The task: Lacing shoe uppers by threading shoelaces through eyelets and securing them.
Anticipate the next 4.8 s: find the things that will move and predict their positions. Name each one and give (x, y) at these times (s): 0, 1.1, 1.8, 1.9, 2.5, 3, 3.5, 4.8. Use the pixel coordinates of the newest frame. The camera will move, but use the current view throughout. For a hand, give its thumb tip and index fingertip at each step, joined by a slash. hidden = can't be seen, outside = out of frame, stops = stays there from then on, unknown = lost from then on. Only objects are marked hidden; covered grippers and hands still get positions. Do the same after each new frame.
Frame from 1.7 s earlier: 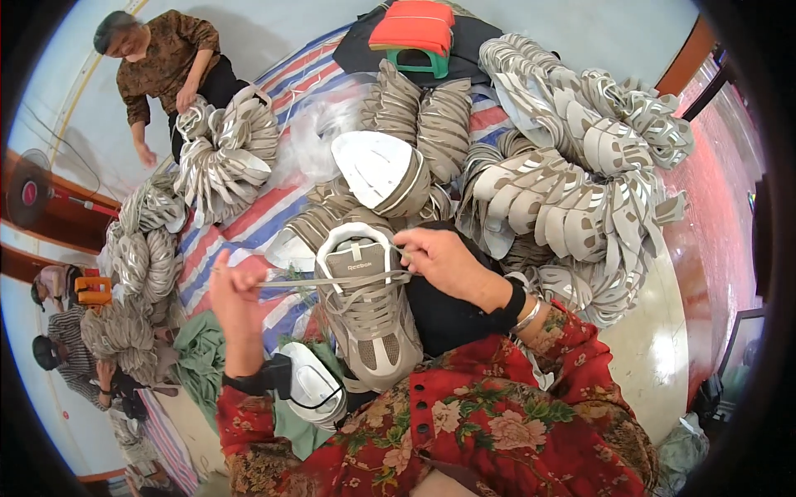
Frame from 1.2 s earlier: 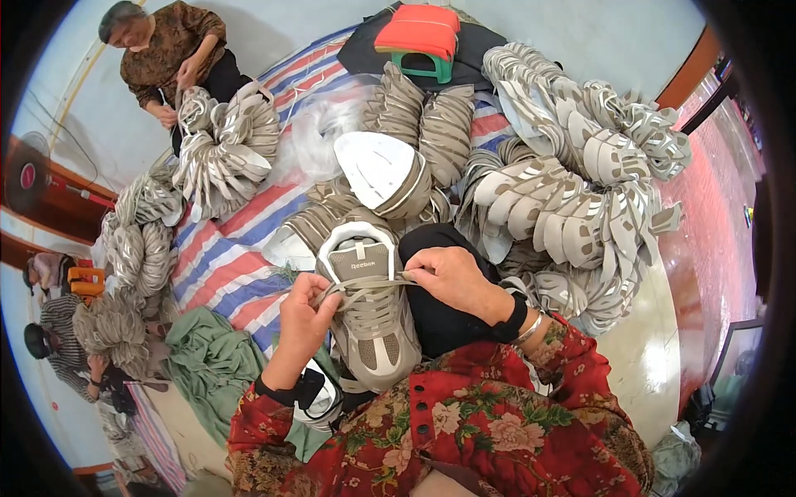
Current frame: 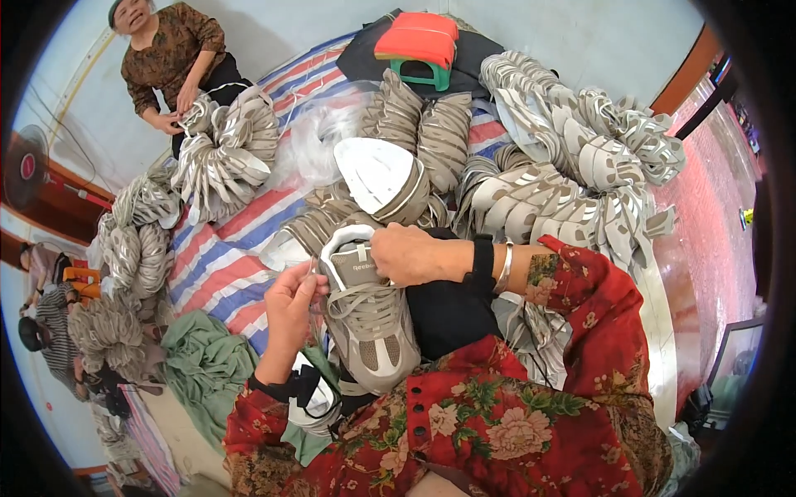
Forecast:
taupe and white shoe upper: (371, 311) (365, 313) (362, 316) (362, 316) (363, 316) (367, 314) (337, 334) (286, 349)
taupe shoelace: (363, 302) (327, 318) (304, 329) (304, 327) (316, 335) (334, 326) (302, 362) (302, 362)
left hand: (310, 273)/(314, 259) (331, 288)/(336, 297) (334, 282)/(339, 295) (335, 283)/(339, 297) (341, 284)/(339, 297) (335, 289)/(340, 305) (289, 267)/(299, 261) (198, 307)/(209, 293)
right hand: (387, 269)/(392, 262) (403, 277)/(417, 283) (359, 270)/(359, 264) (359, 276)/(356, 270) (355, 277)/(351, 273) (413, 233)/(415, 228) (377, 297)/(361, 285) (221, 287)/(218, 281)

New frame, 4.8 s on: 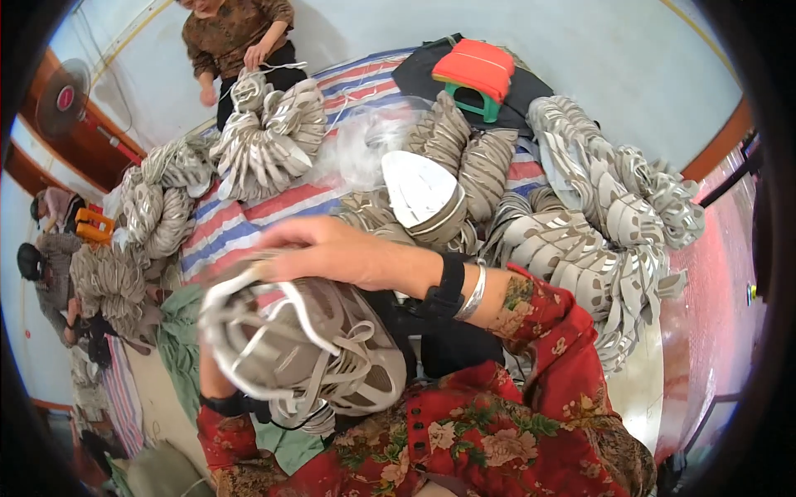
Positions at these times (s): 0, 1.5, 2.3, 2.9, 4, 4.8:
taupe and white shoe upper: (305, 342) (294, 371) (281, 344) stops
taupe and white shoe upper: (423, 195) (423, 195) (444, 183) (565, 213) (492, 298) (377, 317)
left hand: (223, 283)/(235, 271) (334, 414)/(321, 394) (357, 297)/(340, 268) (411, 297)/(393, 236) (368, 274)/(351, 255) (320, 305)/(316, 289)
right hand: (267, 267)/(258, 260) (443, 261)/(443, 258) (473, 203)/(476, 195) (678, 211)/(646, 184) (557, 259)/(529, 245) (394, 256)/(396, 248)

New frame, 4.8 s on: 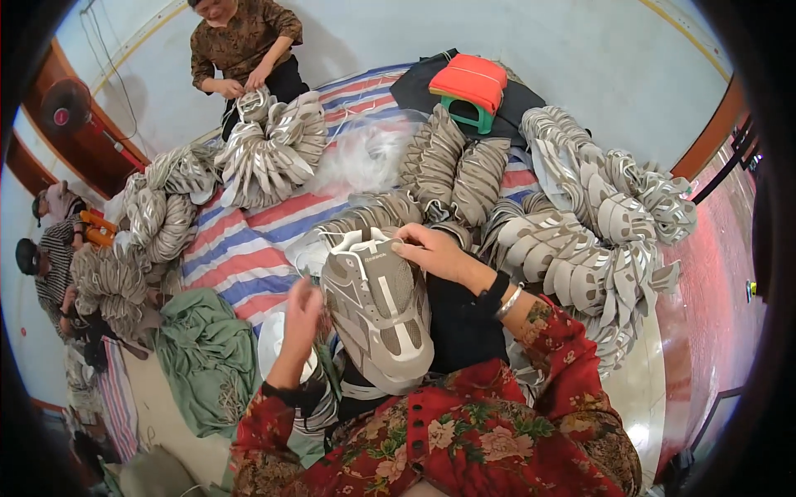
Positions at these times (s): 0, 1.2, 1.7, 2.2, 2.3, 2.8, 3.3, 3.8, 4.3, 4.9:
taupe and white shoe upper: (377, 308) (390, 310) (396, 314) (394, 317) (398, 318) (387, 305) stops
taupe shoelace: hidden hidden hidden hidden hidden hidden (415, 402) (452, 351) (518, 288) (495, 298)
left hand: (322, 300)/(318, 286) (377, 250)/(366, 227) (383, 256)/(372, 235) (400, 299)/(371, 250) (402, 308)/(376, 258) (375, 413)/(368, 385) (371, 427)/(373, 426) (369, 364)/(372, 363) (334, 342)/(339, 351) (426, 331)/(427, 325)
right hand: (393, 250)/(394, 244) (422, 269)/(414, 261) (423, 267)/(421, 264) (430, 280)/(421, 266) (429, 293)/(416, 272) (475, 419)/(464, 412) (466, 402)/(462, 395) (530, 335)/(524, 346) (672, 202)/(669, 213) (428, 307)/(421, 281)

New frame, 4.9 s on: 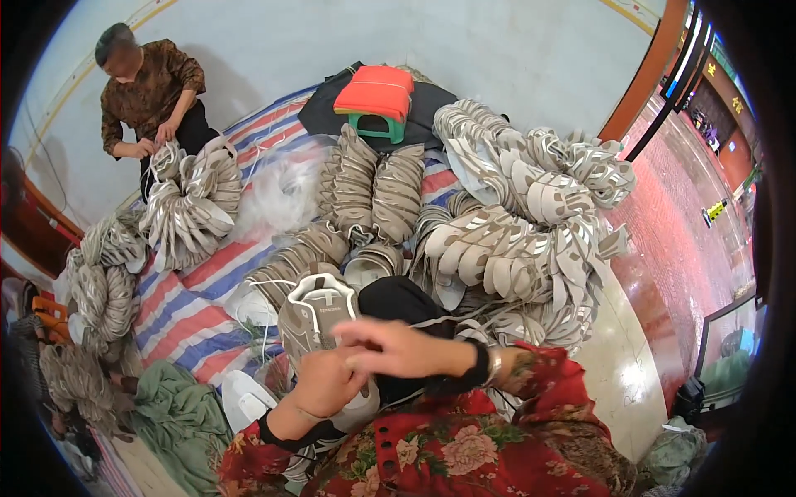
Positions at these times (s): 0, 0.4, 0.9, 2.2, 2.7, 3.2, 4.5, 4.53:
taupe and white shoe upper: (321, 329) (321, 329) (321, 329) (342, 349) (345, 350) (344, 350) (334, 342) (335, 342)
taupe shoelace: (429, 323) (375, 349) (376, 369) (377, 359) (384, 357) (387, 358) (353, 356) (353, 356)
left hand: (368, 369)/(368, 363) (341, 371)/(344, 379) (359, 381)/(354, 379) (337, 357)/(304, 310) (337, 360)/(305, 317) (339, 361)/(303, 319) (324, 370)/(331, 360) (326, 373)/(333, 363)
right hand: (360, 351)/(348, 324) (408, 323)/(411, 320) (391, 346)/(377, 320) (370, 361)/(368, 362) (369, 360)/(370, 361) (366, 361)/(361, 362) (364, 379)/(351, 364) (366, 379)/(353, 365)

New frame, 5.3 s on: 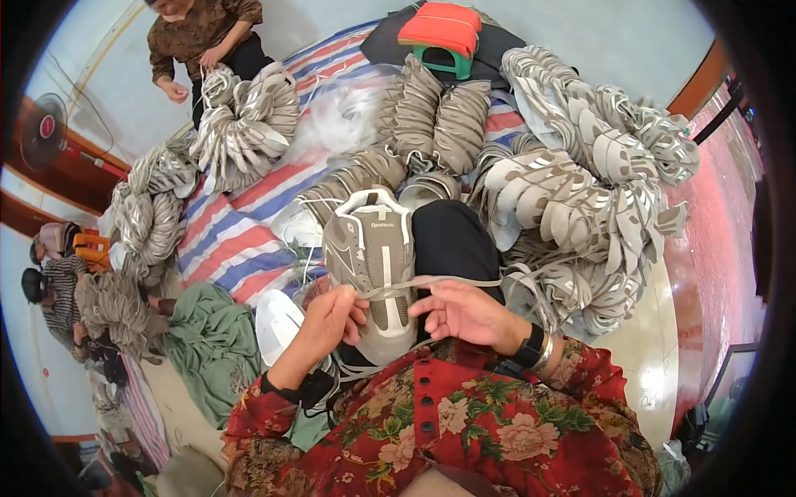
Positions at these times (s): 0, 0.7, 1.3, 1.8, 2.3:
taupe shoelace: (396, 290) (406, 283) (386, 292) (407, 293) (412, 284)
left hand: (356, 293)/(363, 311) (99, 313)/(86, 304) (112, 316)/(108, 300) (399, 260)/(402, 259) (396, 281)/(392, 283)
right hand: (438, 290)/(417, 291) (699, 229)/(699, 229) (704, 266)/(709, 252) (418, 289)/(426, 292) (412, 294)/(421, 298)

